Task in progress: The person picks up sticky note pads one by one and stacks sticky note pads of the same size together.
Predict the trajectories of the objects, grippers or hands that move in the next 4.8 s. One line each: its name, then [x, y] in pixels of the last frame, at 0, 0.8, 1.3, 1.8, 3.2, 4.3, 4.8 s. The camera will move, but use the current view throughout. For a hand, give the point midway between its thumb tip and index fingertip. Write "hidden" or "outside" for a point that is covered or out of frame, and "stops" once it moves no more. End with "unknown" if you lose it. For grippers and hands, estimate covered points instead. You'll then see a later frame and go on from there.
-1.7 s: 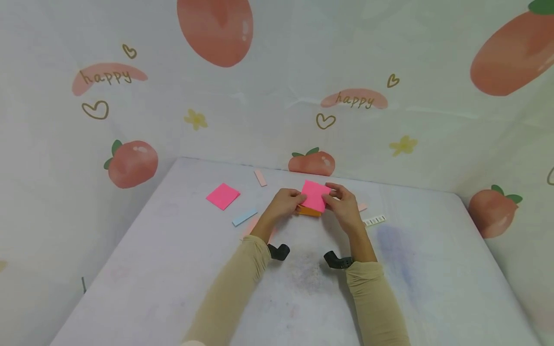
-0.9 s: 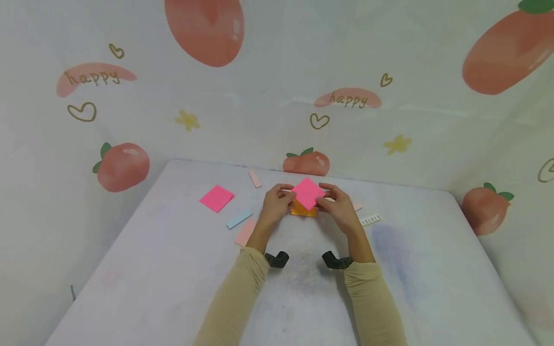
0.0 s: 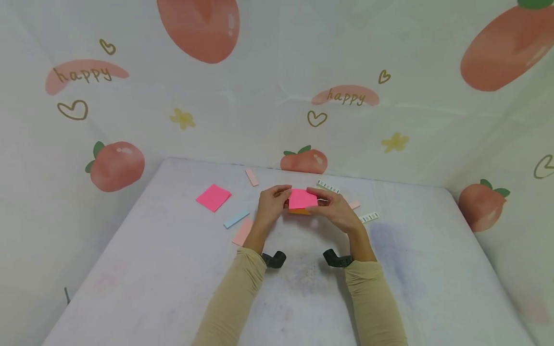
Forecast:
left hand: [289, 189] [293, 194] [286, 187] [290, 193] [291, 203] [300, 197] [303, 201]
right hand: [304, 200] [313, 191] [305, 201] [306, 203] stops

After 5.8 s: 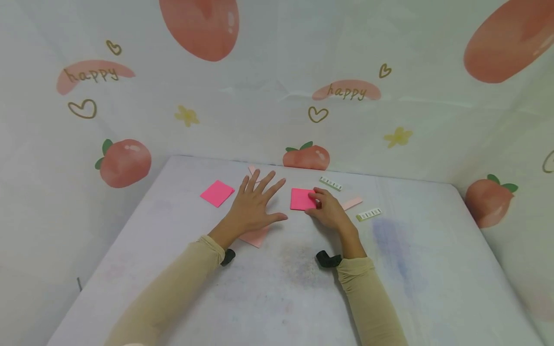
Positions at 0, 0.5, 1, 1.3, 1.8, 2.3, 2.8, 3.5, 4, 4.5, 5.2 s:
pale pink square sticky note pad: [254, 235] [254, 235] [254, 235] [254, 235] [254, 235] [253, 228] [259, 228] [264, 226] [268, 214] [276, 205] [288, 195]
left hand: [283, 199] [266, 206] [261, 217] [258, 223] [255, 226] [254, 230] [256, 228] [256, 224] [260, 213] [269, 207] [283, 196]

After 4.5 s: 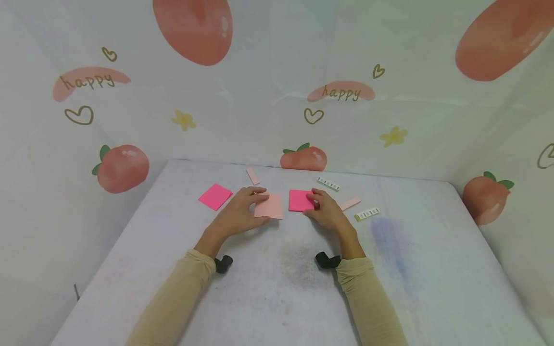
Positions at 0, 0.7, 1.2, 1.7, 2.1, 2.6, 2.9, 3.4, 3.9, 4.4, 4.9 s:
pale pink square sticky note pad: [268, 206] [283, 195] [286, 192] [293, 190] [295, 192] [294, 193] [295, 194] [299, 196] [295, 196] [297, 197] [302, 193]
left hand: [266, 209] [280, 198] [283, 194] [291, 191] [293, 194] [292, 195] [293, 196] [296, 196] [283, 188] [285, 189] [290, 189]
right hand: [304, 204] [303, 204] [303, 205] [303, 204] [303, 204] [307, 202] [308, 192] [306, 192] [302, 197] [304, 196] [309, 191]

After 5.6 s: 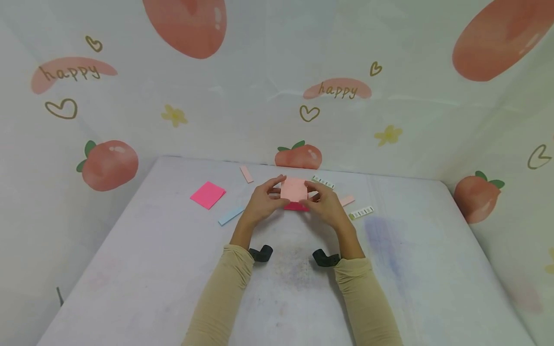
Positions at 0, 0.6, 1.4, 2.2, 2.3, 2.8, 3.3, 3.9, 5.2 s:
left hand: [285, 189] [284, 192] [285, 198] [284, 199] [284, 199] [283, 196] [275, 188] [274, 183] [249, 180]
right hand: [300, 192] [303, 194] [303, 200] stops

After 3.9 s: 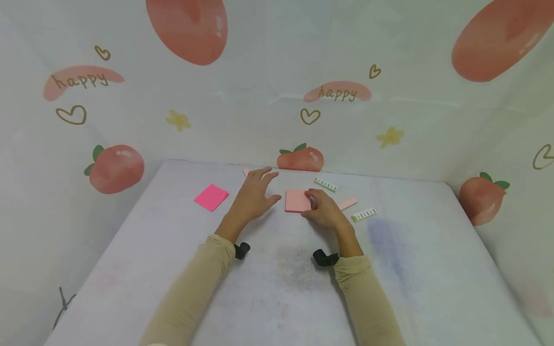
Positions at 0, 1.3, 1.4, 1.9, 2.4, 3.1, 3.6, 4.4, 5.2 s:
hot pink square sticky note pad: [211, 198] [211, 198] [211, 198] [211, 198] [211, 198] [216, 195] [215, 195] [216, 195] [222, 189]
left hand: [275, 185] [251, 182] [247, 182] [229, 183] [220, 187] [214, 189] [213, 193] [212, 193] [218, 185]

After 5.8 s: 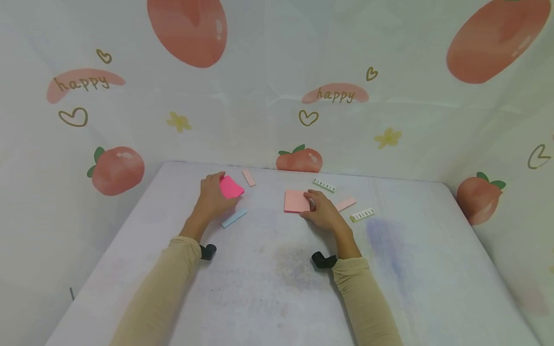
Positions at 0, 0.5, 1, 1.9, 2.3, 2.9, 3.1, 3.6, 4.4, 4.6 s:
hot pink square sticky note pad: [230, 187] [236, 188] [245, 187] [266, 187] [277, 189] [289, 190] [290, 192] [291, 194] stops
left hand: [227, 186] [233, 186] [243, 187] [265, 188] [278, 190] [289, 192] [291, 193] [293, 195] stops

